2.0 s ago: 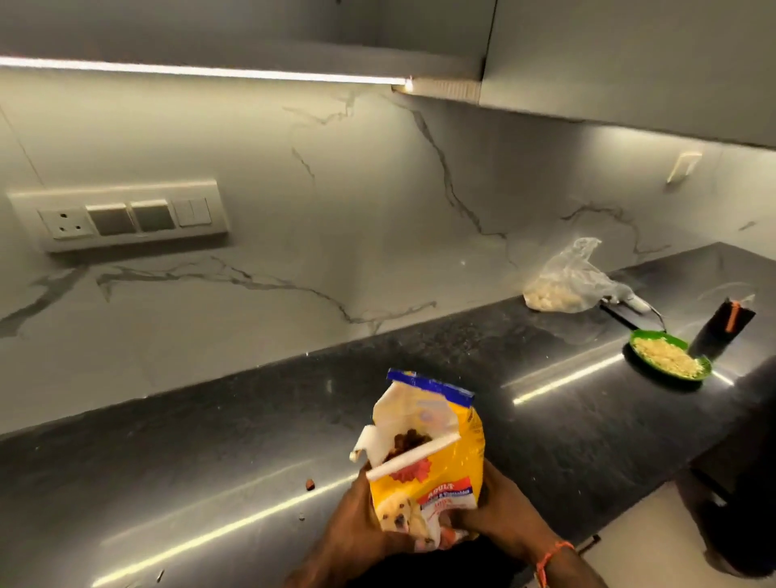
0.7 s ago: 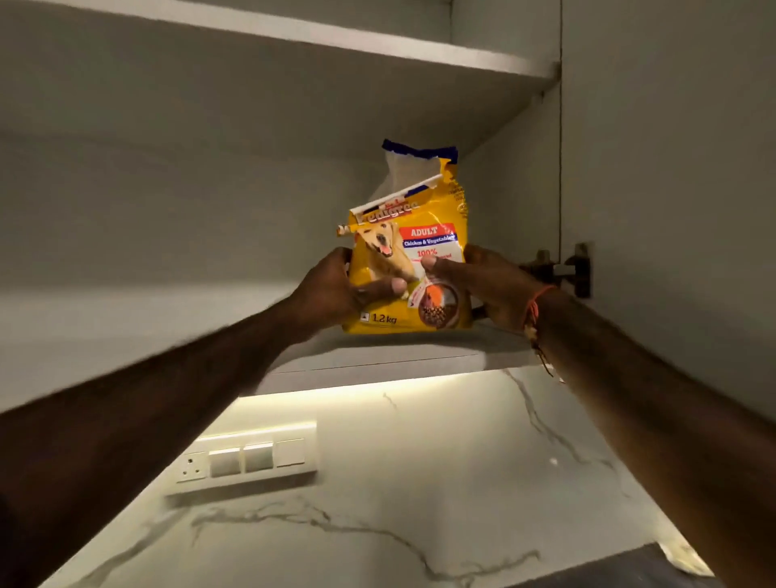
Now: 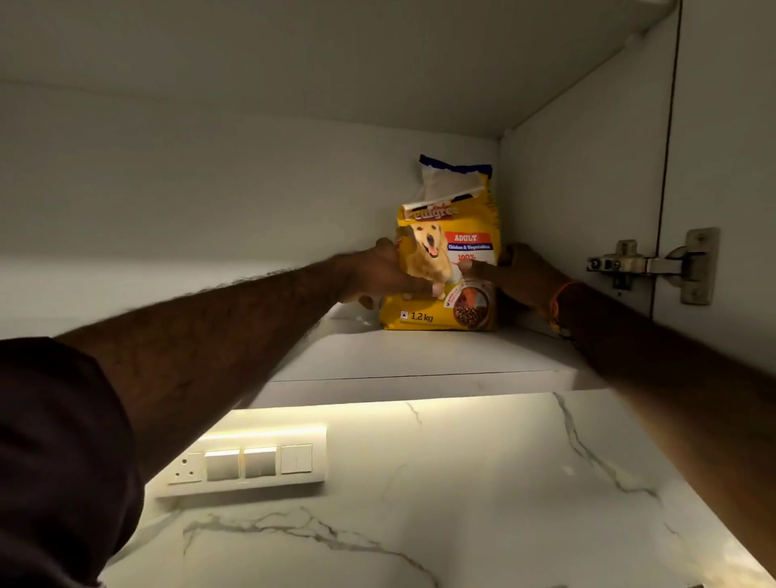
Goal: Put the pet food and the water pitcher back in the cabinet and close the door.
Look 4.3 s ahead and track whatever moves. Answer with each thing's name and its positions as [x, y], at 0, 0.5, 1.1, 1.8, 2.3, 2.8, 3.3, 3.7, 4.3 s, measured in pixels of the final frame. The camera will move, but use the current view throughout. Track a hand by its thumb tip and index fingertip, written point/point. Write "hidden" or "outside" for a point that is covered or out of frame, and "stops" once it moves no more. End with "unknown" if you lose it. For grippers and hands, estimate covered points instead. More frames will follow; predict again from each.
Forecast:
green water bottle: hidden hidden hidden hidden hidden outside [54, 214] [84, 221] [58, 210]
left hand: [441, 286]/[422, 258] [367, 366]/[330, 283] outside outside unknown
right hand: [454, 262]/[466, 258] [427, 341]/[458, 276] outside outside unknown

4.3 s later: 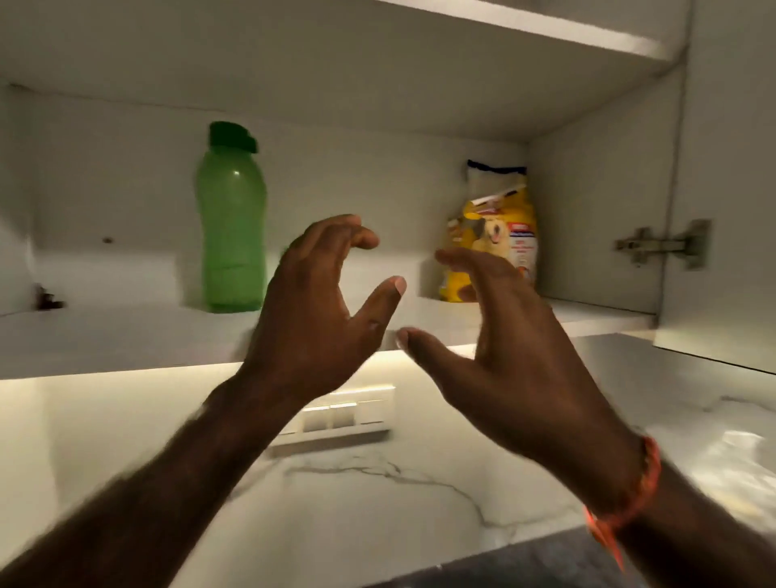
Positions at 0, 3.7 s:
left hand: [398, 279]/[374, 242] [285, 287]/[282, 219]
right hand: [398, 331]/[438, 241] [299, 338]/[300, 280]

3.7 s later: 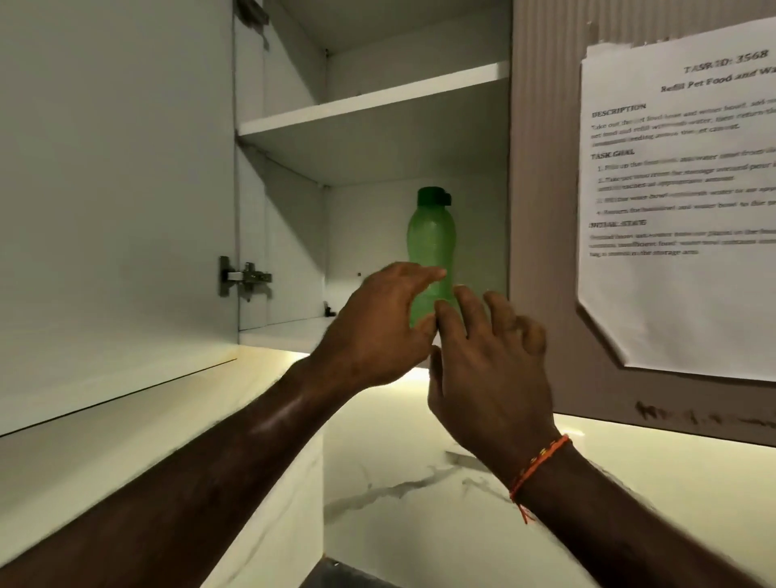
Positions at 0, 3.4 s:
cabinet door labeled WS 19: [115, 200] [293, 122]
left hand: [437, 315]/[441, 264] [432, 367]/[397, 275]
right hand: [445, 355]/[452, 310] [493, 359]/[533, 273]

